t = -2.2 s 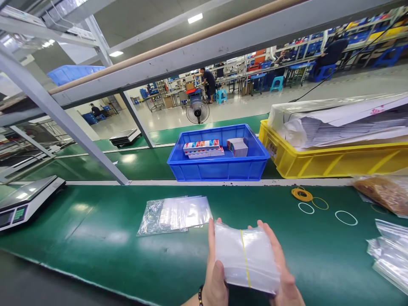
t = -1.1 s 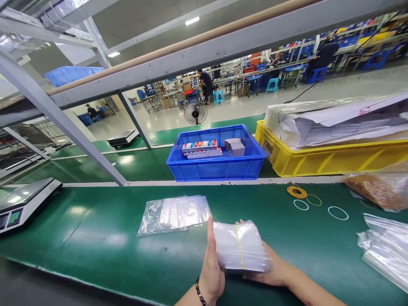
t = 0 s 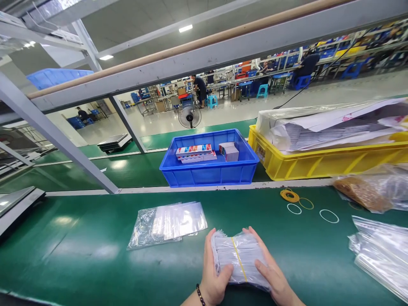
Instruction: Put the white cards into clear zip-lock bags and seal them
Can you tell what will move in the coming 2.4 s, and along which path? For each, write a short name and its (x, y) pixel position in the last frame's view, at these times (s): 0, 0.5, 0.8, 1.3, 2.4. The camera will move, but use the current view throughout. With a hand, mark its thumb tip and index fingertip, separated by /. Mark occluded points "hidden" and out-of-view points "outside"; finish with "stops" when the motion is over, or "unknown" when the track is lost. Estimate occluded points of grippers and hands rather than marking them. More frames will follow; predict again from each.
rubber-banded bundle of bagged cards: (238, 258) (250, 260) (254, 258) (239, 255) (240, 261)
left hand: (230, 263)/(214, 230) (280, 303)/(254, 233) (285, 304)/(261, 227) (227, 252)/(206, 222) (232, 239)/(232, 231)
right hand: (258, 255)/(250, 229) (262, 253)/(247, 230) (255, 252)/(248, 227) (250, 254)/(243, 226) (239, 237)/(239, 235)

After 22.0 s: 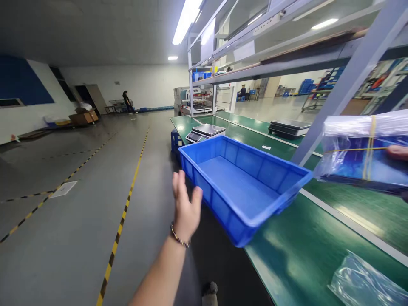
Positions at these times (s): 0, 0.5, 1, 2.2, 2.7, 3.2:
blue plastic bin: (242, 183) (227, 173) (251, 203) (257, 193) (271, 191) (271, 191)
left hand: (194, 189)/(179, 172) (255, 211)/(240, 214) (241, 248)/(223, 255) (262, 241)/(244, 231) outside outside

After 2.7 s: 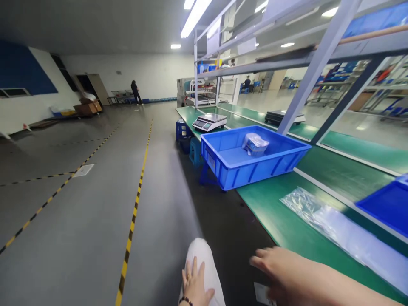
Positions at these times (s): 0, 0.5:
left hand: (210, 287)/(203, 260) (193, 267)/(186, 250)
right hand: (256, 291)/(245, 273) (211, 262)/(210, 257)

